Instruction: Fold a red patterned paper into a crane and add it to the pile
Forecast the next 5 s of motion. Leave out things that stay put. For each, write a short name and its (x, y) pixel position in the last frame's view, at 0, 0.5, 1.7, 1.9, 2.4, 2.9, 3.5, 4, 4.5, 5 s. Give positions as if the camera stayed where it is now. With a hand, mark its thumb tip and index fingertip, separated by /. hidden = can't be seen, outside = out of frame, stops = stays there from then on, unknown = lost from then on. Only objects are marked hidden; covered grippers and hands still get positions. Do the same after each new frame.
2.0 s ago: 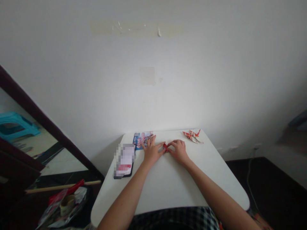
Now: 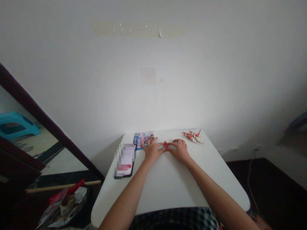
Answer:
left hand: (165, 148)/(164, 143) (164, 149)/(164, 144) (164, 149)/(164, 145) (164, 149)/(164, 145) (164, 150)/(164, 148) stops
right hand: (168, 149)/(168, 144) (168, 148)/(168, 143) (168, 148)/(168, 143) (168, 148)/(168, 144) (168, 149)/(168, 146) (169, 149)/(168, 147) (170, 149)/(167, 149) (171, 148)/(167, 150) (171, 148)/(167, 150) (169, 148)/(167, 147)

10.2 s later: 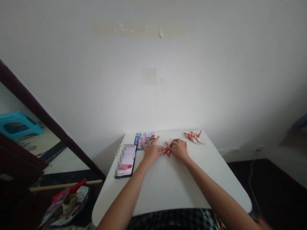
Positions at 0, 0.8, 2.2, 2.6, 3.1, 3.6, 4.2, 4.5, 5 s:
red patterned origami paper: (168, 150) (168, 150) (166, 149) (166, 150) (167, 148) (173, 141) (170, 145) (168, 146) (168, 148)
left hand: (165, 152)/(165, 151) (166, 152)/(166, 150) (164, 150)/(164, 148) (163, 150)/(163, 147) (163, 150)/(162, 146) (163, 148)/(162, 143) (162, 148)/(162, 143) (163, 148)/(164, 146) (165, 149)/(165, 146)
right hand: (169, 148)/(170, 148) (168, 148)/(170, 147) (169, 148)/(169, 145) (168, 149)/(168, 145) (168, 149)/(167, 144) (175, 143)/(173, 139) (171, 147)/(171, 147) (169, 147)/(169, 149) (169, 149)/(169, 144)

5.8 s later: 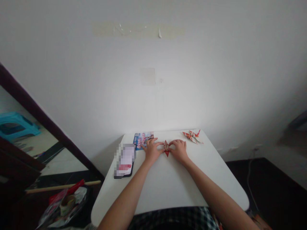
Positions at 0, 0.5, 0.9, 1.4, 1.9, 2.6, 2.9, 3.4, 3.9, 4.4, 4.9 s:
left hand: (164, 149)/(164, 144) (163, 150)/(164, 147) (164, 150)/(164, 149) stops

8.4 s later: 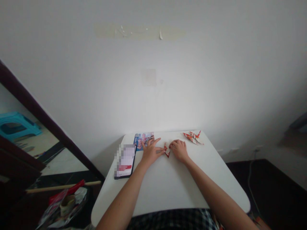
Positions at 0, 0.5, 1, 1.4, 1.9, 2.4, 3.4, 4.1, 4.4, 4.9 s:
red patterned origami paper: (167, 150) (167, 150) (167, 150) (167, 150) (166, 150) (167, 149) (173, 145) (170, 146) (169, 147) (167, 148)
left hand: (164, 152)/(165, 151) (165, 152)/(164, 151) (165, 151)/(164, 151) (165, 151)/(164, 151) (165, 151)/(162, 146) (163, 150)/(163, 147) (163, 147)/(163, 145) unknown

